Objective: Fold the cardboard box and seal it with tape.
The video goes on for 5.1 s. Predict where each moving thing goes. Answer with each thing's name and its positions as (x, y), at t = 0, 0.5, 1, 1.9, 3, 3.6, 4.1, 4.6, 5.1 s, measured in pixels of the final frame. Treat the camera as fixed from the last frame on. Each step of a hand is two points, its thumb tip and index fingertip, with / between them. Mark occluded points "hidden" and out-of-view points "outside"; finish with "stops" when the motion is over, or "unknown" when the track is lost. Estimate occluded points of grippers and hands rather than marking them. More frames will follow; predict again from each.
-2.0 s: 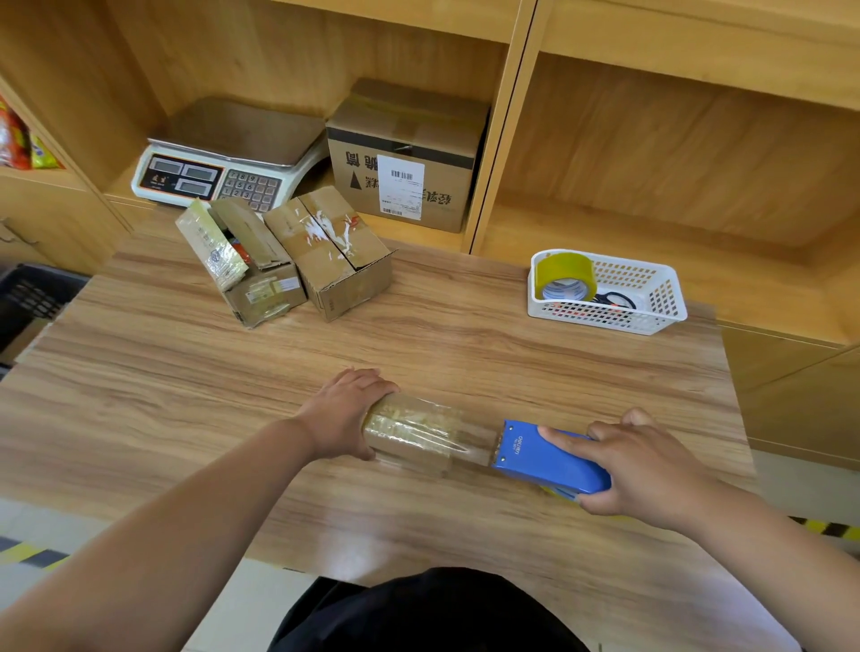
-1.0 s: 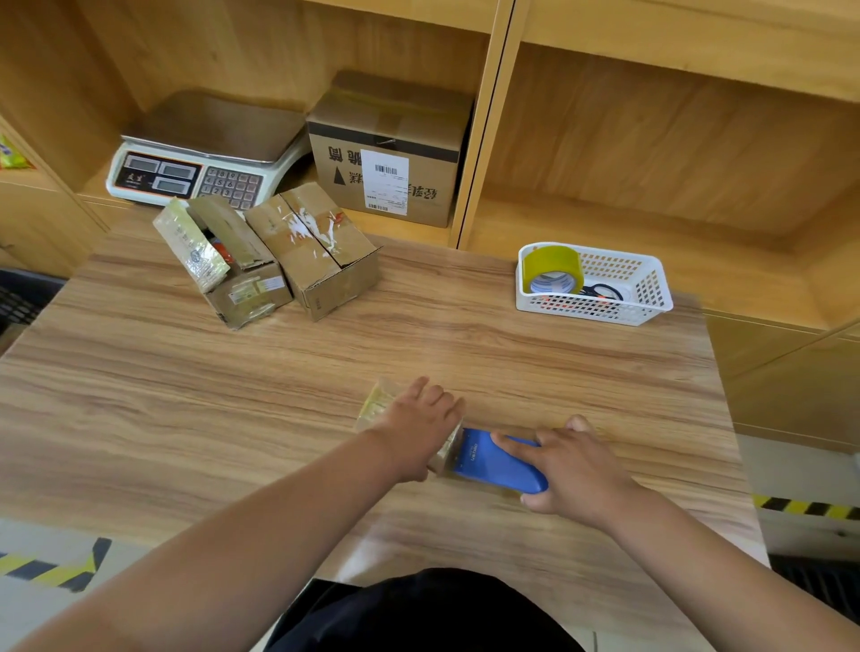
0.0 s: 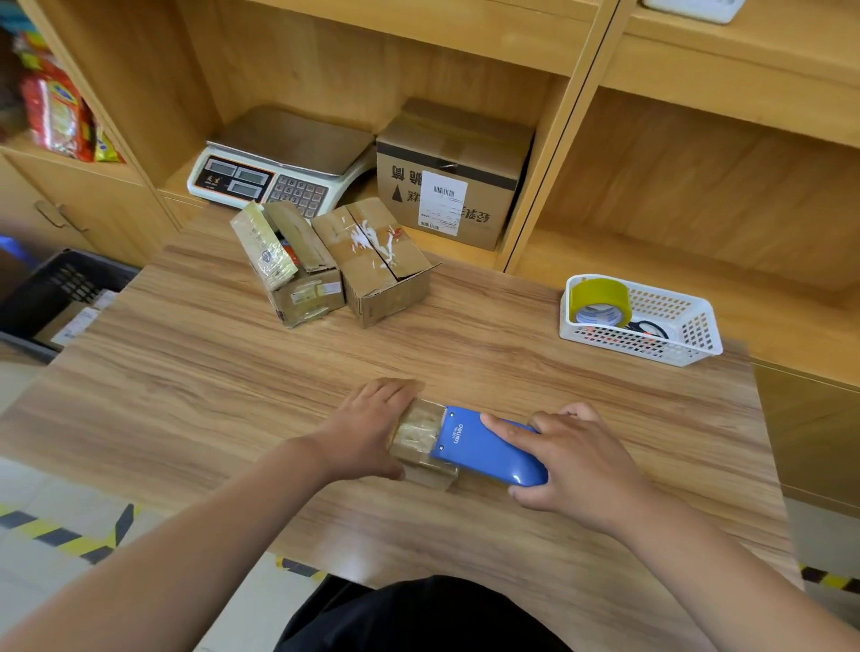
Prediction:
blue tape dispenser: (490, 448) (500, 451) (535, 464) (533, 468) (510, 463) (497, 455) (532, 463) (571, 442) (566, 446)
left hand: (409, 472)/(423, 374) (418, 463)/(443, 392) (401, 459)/(428, 389) (449, 470)/(463, 368) (460, 412)/(467, 420) (461, 408)/(460, 409) (447, 440)/(451, 441) (459, 423)/(464, 432) (458, 428)/(466, 424)
right hand: (501, 479)/(475, 403) (509, 486)/(485, 409) (542, 493)/(530, 423) (541, 493)/(523, 429) (522, 482)/(494, 412) (501, 470)/(486, 399) (530, 478)/(522, 413) (574, 470)/(548, 415) (459, 437)/(464, 457)

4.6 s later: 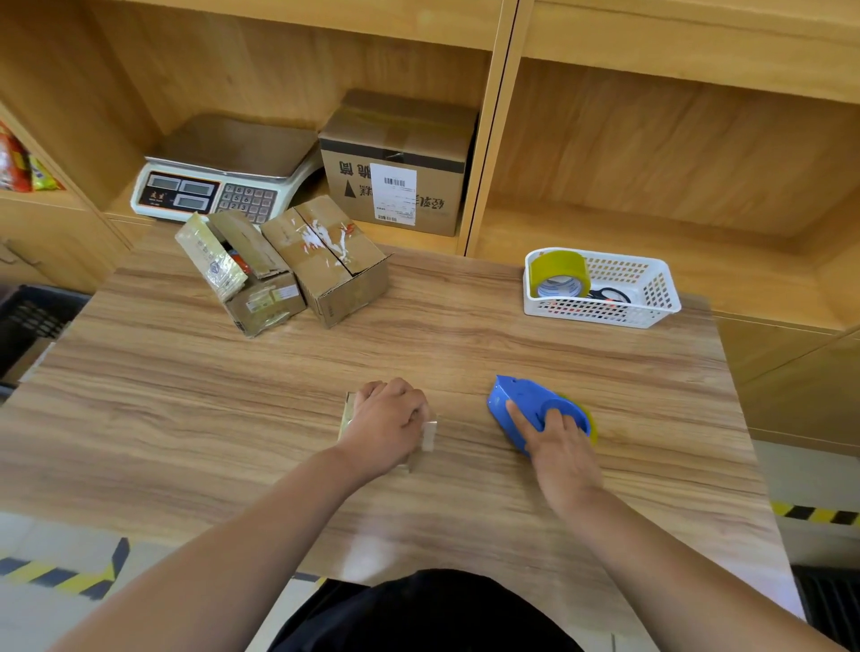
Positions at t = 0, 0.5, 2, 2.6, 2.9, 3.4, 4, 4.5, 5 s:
small taped cardboard box: (383, 429) (382, 431) (391, 400) (394, 412) (376, 397) (383, 401) stops
left hand: (418, 409)/(426, 417) (418, 415)/(427, 410) (416, 435)/(388, 364) (372, 409)/(414, 350) (373, 436)/(355, 337) (388, 400)/(377, 361) (366, 358)/(375, 363) stops
right hand: (542, 441)/(512, 391) (421, 423)/(426, 442) (401, 410)/(406, 371) (403, 404)/(418, 351) (390, 409)/(423, 341) (374, 390)/(387, 360) (369, 382)/(389, 362) (361, 364)/(394, 364) (378, 386)/(393, 363)

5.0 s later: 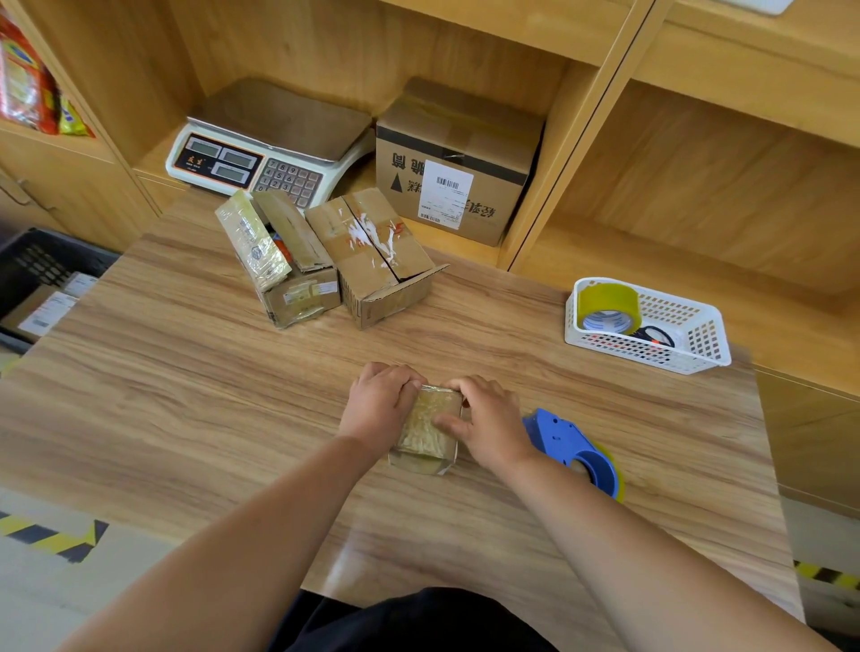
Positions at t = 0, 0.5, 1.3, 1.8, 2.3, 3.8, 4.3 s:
small taped cardboard box: (427, 428) (428, 426) (437, 413) (443, 414) (438, 414) (438, 430) (435, 408)
left hand: (414, 375)/(422, 379) (415, 379)/(410, 382) (437, 445)/(411, 388) (429, 447)/(418, 394) (424, 437)/(423, 401) (409, 434)/(421, 411) (406, 376)/(410, 361)
right hand: (425, 412)/(440, 387) (439, 407)/(443, 380) (420, 439)/(477, 359) (449, 387)/(472, 385) (413, 417)/(469, 367) (475, 400)/(477, 394) (432, 411)/(439, 407)

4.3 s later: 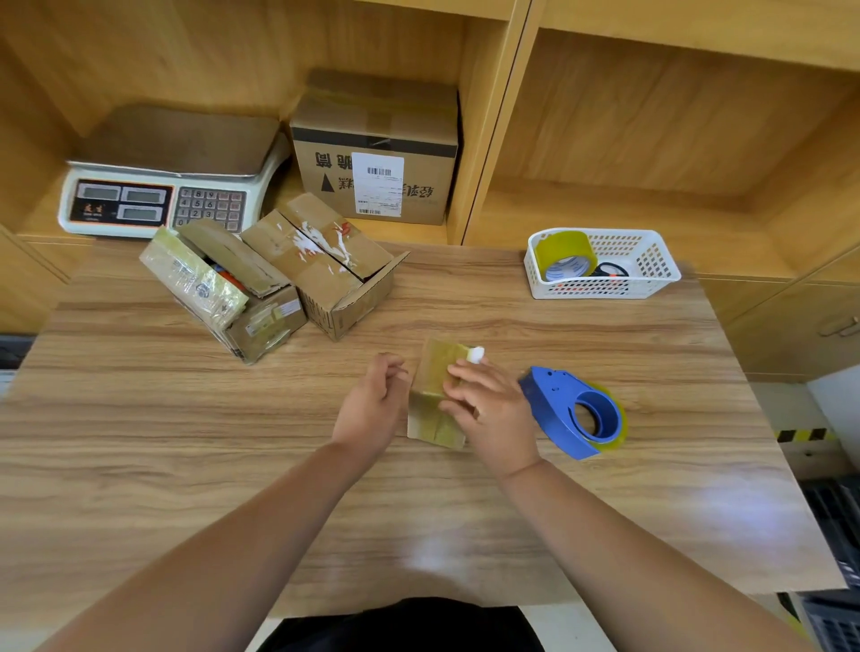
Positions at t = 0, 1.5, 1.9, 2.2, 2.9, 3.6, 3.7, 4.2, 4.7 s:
small taped cardboard box: (441, 394) (447, 406) (446, 408) (448, 408) (448, 408) (450, 412) (455, 403) (451, 405) (444, 403)
left hand: (403, 371)/(402, 356) (446, 365)/(444, 357) (437, 360)/(443, 361) (438, 358)/(445, 362) (441, 353)/(440, 362) (445, 397)/(434, 367) (441, 398)/(433, 377) (442, 435)/(426, 389) (440, 431)/(434, 393)
right hand: (441, 397)/(444, 391) (459, 363)/(463, 372) (447, 358)/(462, 364) (460, 358)/(455, 367) (444, 415)/(460, 356) (450, 420)/(462, 372) (456, 419)/(460, 387) (451, 429)/(460, 407) (430, 419)/(476, 352)

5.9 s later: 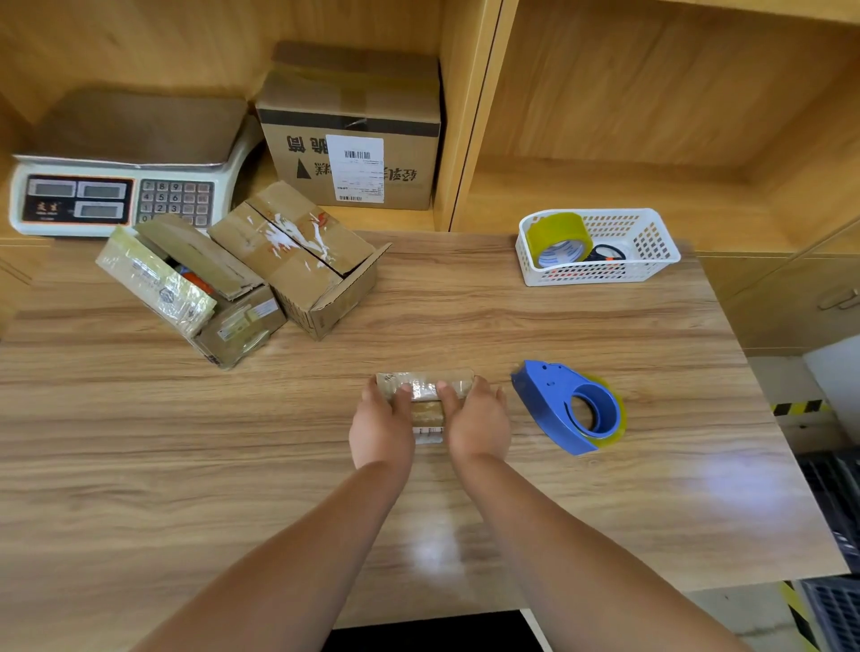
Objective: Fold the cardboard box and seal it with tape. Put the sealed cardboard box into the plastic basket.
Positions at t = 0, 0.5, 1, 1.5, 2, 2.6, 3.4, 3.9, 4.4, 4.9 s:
small taped cardboard box: (426, 406) (426, 405) (428, 407) (433, 401) (410, 388) (408, 397) (398, 410) (402, 409) (408, 425) (252, 538)
left hand: (400, 380)/(371, 377) (374, 379)/(377, 378) (402, 395)/(392, 382) (397, 376)/(396, 381) (370, 379)/(372, 402) (364, 377)/(364, 380) (367, 369)/(366, 382) (362, 378)/(360, 374) (390, 447)/(383, 437) (202, 585)/(209, 578)
right hand: (444, 379)/(472, 380) (471, 378)/(460, 386) (471, 392)/(461, 401) (484, 379)/(476, 413) (448, 407)/(432, 389) (442, 413)/(439, 405) (421, 389)/(439, 359) (442, 382)/(447, 356) (420, 444)/(432, 416) (313, 524)/(309, 493)

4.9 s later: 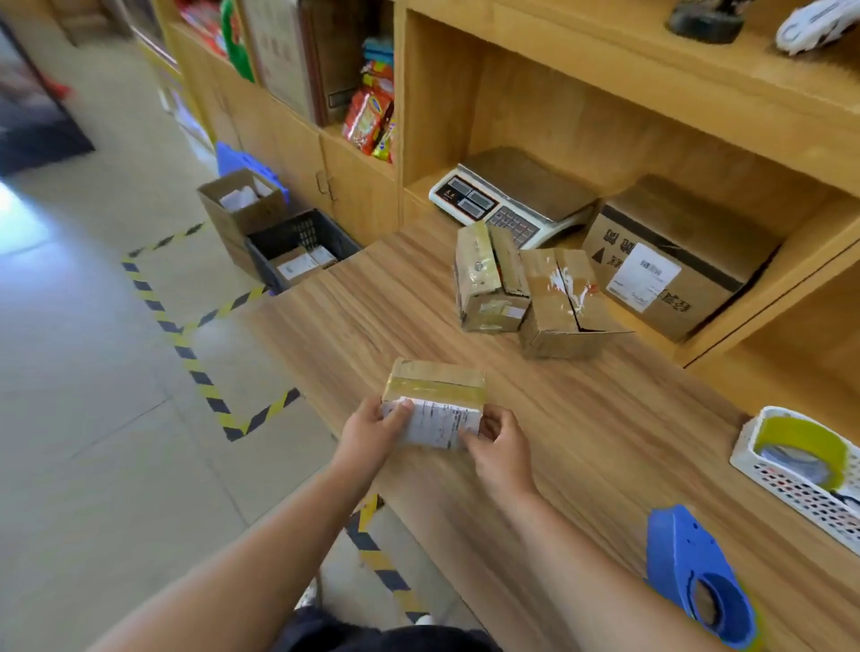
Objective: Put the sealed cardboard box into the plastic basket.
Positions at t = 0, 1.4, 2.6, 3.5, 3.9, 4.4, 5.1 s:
small taped cardboard box: (434, 405) (151, 207) (258, 175) (308, 237) (307, 234) (301, 224) (301, 224)
left hand: (407, 397)/(403, 403) (102, 212)/(113, 198) (236, 171)/(248, 169) (295, 239)/(302, 230) (293, 236)/(300, 228) (278, 190)/(290, 189) (243, 106)/(255, 112)
right hand: (459, 434)/(474, 414) (180, 208)/(184, 215) (260, 186)/(268, 189) (305, 248)/(310, 244) (304, 246)/(320, 244) (288, 192)/(301, 189) (248, 107)/(264, 109)

